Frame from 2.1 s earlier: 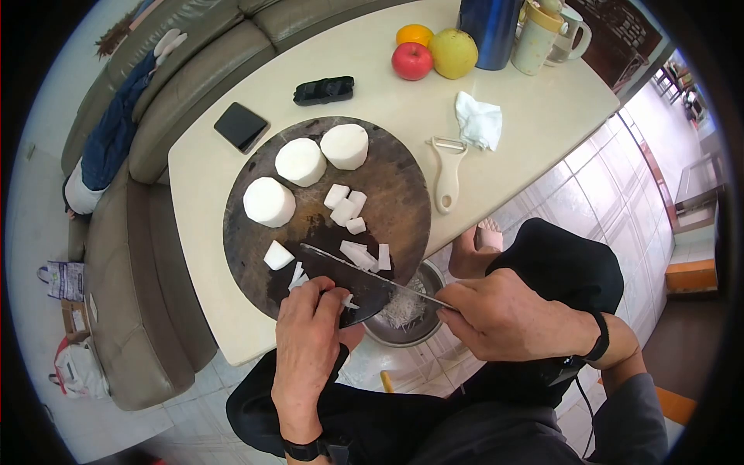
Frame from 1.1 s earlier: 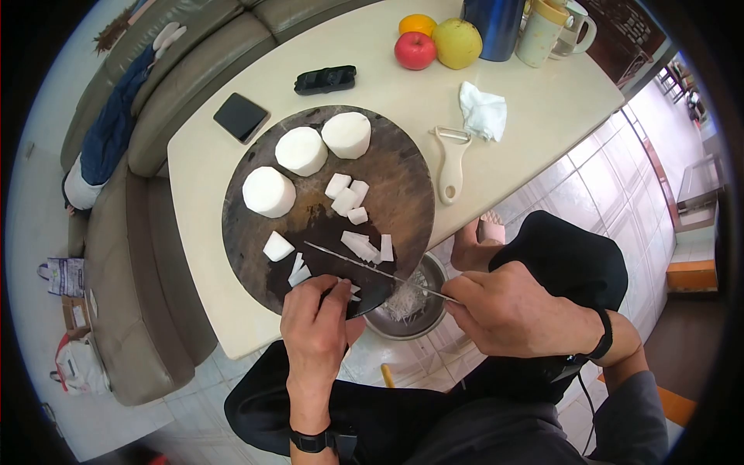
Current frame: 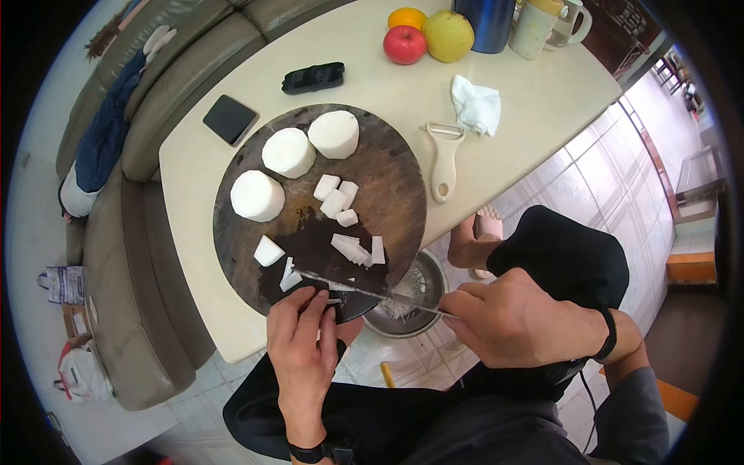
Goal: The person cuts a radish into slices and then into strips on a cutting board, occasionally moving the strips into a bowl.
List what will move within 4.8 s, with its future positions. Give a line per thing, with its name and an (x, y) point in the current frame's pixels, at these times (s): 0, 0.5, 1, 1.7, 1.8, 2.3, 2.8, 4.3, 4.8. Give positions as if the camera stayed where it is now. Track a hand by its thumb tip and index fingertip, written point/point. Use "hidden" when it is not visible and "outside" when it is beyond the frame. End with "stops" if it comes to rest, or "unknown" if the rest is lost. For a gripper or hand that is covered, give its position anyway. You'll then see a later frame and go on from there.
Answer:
steel kitchen knife: (387, 298) (380, 301) (373, 294) (378, 285) (377, 289) (388, 304) (371, 303) (375, 312) (381, 311)
thin white radish slices: (341, 286) (341, 286) (328, 301) (332, 291) (333, 290) (336, 283) stops
left hand: (327, 315)/(324, 300) (322, 330)/(327, 319) (326, 328)/(326, 308) (374, 324)/(345, 299) (371, 323)/(346, 296) (356, 324)/(343, 310) (356, 327)/(344, 307) (347, 328)/(340, 309) (353, 327)/(337, 308)
right hand: (461, 326)/(471, 314) (464, 328)/(464, 314) (458, 319)/(458, 304) (472, 320)/(466, 298) (471, 324)/(463, 300) (474, 336)/(473, 312) (457, 334)/(463, 321) (450, 349)/(454, 331) (466, 353)/(462, 330)

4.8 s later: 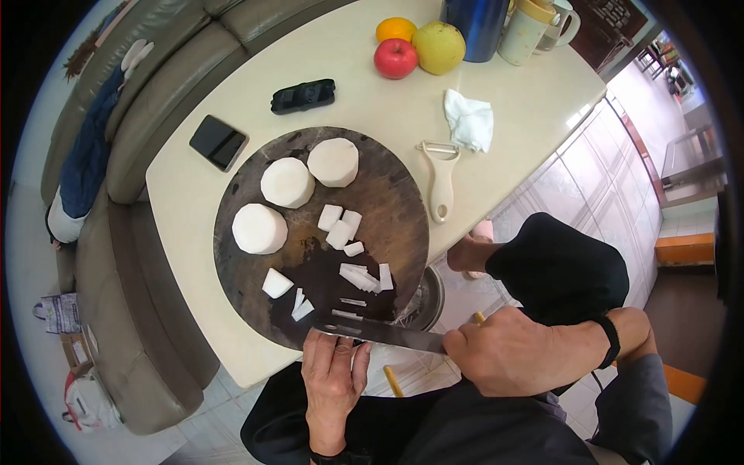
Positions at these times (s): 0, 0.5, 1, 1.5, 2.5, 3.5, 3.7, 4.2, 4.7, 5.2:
steel kitchen knife: (395, 336) (391, 335) (394, 332) (387, 331) (388, 340) (388, 332) (372, 336) (393, 327) (394, 342) (394, 350)
left hand: (366, 348)/(350, 333) (360, 346)/(350, 330) (356, 357)/(347, 341) (365, 346)/(343, 326) (352, 360)/(343, 346) (358, 357)/(343, 352) (357, 358)/(343, 351) (356, 356)/(343, 338) (361, 361)/(347, 347) (359, 362)/(347, 350)
right hand: (474, 366)/(470, 347) (469, 366)/(461, 347) (476, 365)/(468, 345) (473, 365)/(464, 344) (472, 354)/(470, 335) (476, 337)/(468, 321) (457, 347)/(456, 334) (483, 342)/(477, 327) (479, 354)/(472, 340) (475, 367)/(467, 352)

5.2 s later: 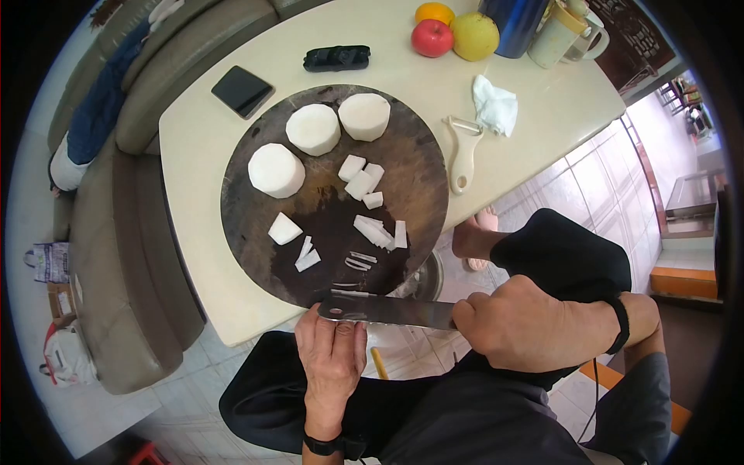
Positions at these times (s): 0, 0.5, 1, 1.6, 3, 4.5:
steel kitchen knife: (402, 312) (389, 313) (377, 308) (387, 309) (393, 317) (436, 276)
left hand: (359, 325)/(350, 310) (356, 327)/(351, 314) (355, 328)/(351, 315) (357, 328)/(350, 311) (356, 325)/(349, 311) (316, 332)/(315, 311)
right hand: (485, 338)/(479, 320) (471, 342)/(468, 325) (454, 339)/(447, 324) (471, 343)/(462, 323) (478, 349)/(471, 331) (489, 311)/(500, 305)

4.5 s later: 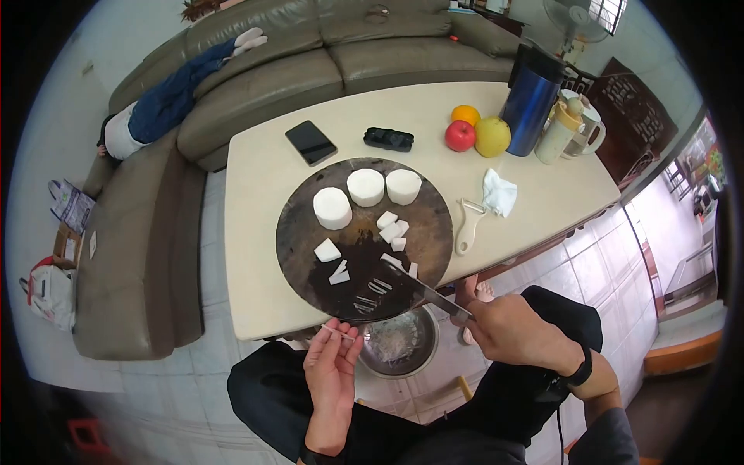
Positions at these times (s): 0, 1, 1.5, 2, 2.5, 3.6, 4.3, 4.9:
steel kitchen knife: (436, 298) (419, 308) (393, 348) (412, 333) (433, 314) (432, 315) (462, 272) (437, 301)
thin white radish slice: (389, 260) (389, 260) (389, 260) (389, 260) (389, 260) (389, 260) (395, 263) (371, 301)
left hand: (332, 333)/(334, 319) (336, 328)/(344, 324) (331, 326)/(345, 325) (354, 334)/(357, 329) (384, 337)/(385, 329) (393, 341)/(390, 332) (404, 275)/(406, 242) (373, 308)/(369, 288)
right hand: (473, 328)/(482, 325) (466, 342)/(468, 335) (451, 372)/(448, 358) (455, 357)/(465, 351) (478, 347)/(486, 340) (487, 350)/(490, 337) (504, 312)/(515, 308) (492, 334)/(499, 325)

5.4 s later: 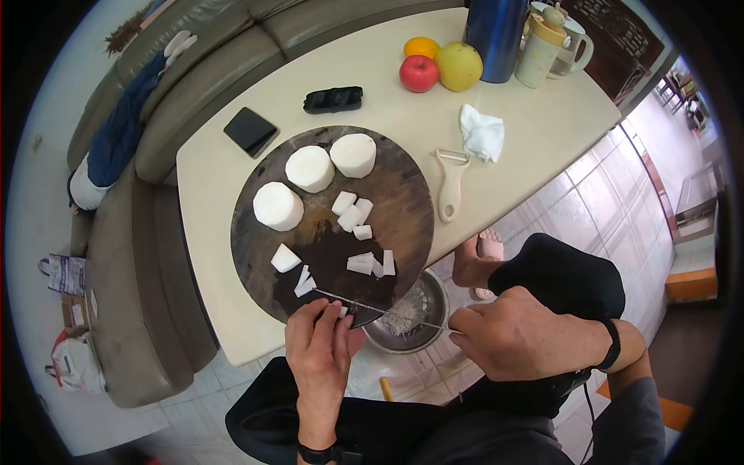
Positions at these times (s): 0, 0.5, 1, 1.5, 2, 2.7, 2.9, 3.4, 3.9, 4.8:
steel kitchen knife: (395, 315) (396, 312) (400, 311) (398, 311) (416, 272) (428, 271) (424, 281) (423, 285) (420, 290) (383, 313)
thin white radish slice: (341, 310) (341, 312) (338, 313) (337, 308) (337, 308) (337, 308) (337, 308) (337, 308) (336, 303) (334, 295)
thin white radish slice: (359, 266) (359, 266) (359, 266) (359, 266) (359, 266) (340, 280) (342, 295) (340, 295) (336, 294) hidden
left hand: (340, 321)/(334, 306) (334, 323)/(337, 306) (329, 328)/(333, 316) (332, 338)/(338, 326) (345, 322)/(341, 306) (346, 289)/(333, 271) (347, 304)/(334, 286) (343, 301)/(333, 286) (338, 315)/(342, 291) (357, 334)/(349, 314)
right hand: (473, 344)/(475, 332) (473, 341)/(476, 330) (476, 342)/(475, 326) (476, 343)/(478, 327) (485, 316)/(495, 307) (496, 311)/(511, 303) (496, 315)/(508, 307) (495, 317)/(504, 308) (495, 319)/(502, 310) (469, 329)/(464, 305)

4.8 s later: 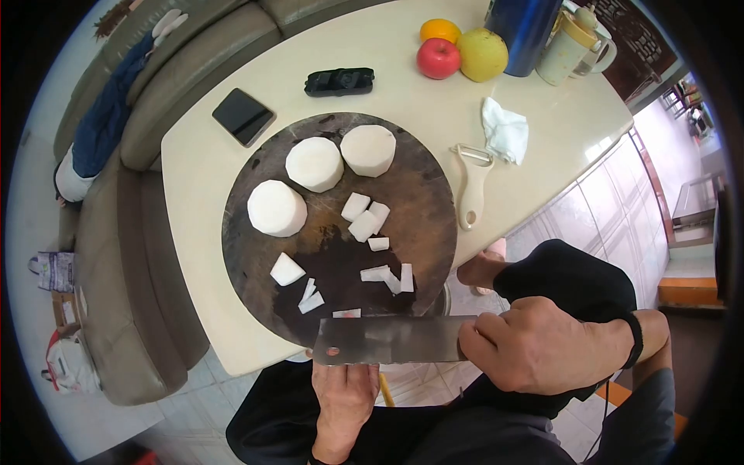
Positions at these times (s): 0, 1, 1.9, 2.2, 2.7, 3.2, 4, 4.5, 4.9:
steel kitchen knife: (405, 339) (395, 331) (388, 331) (387, 322) (378, 331) (388, 335) (378, 330) (385, 331) (391, 339)
left hand: (368, 351)/(362, 333) (370, 352)/(360, 334) (364, 356)/(360, 341) (364, 351)/(354, 339) (363, 353)/(360, 339) (363, 353)/(356, 348) (361, 353)/(357, 343) (360, 353)/(350, 337) (356, 356)/(350, 346)
right hand: (494, 357)/(493, 334) (486, 348)/(486, 326) (478, 353)/(473, 331) (477, 348)/(475, 329) (471, 360)/(467, 340) (475, 359)/(473, 339) (466, 359)/(462, 337) (480, 354)/(473, 332) (481, 361)/(473, 340)

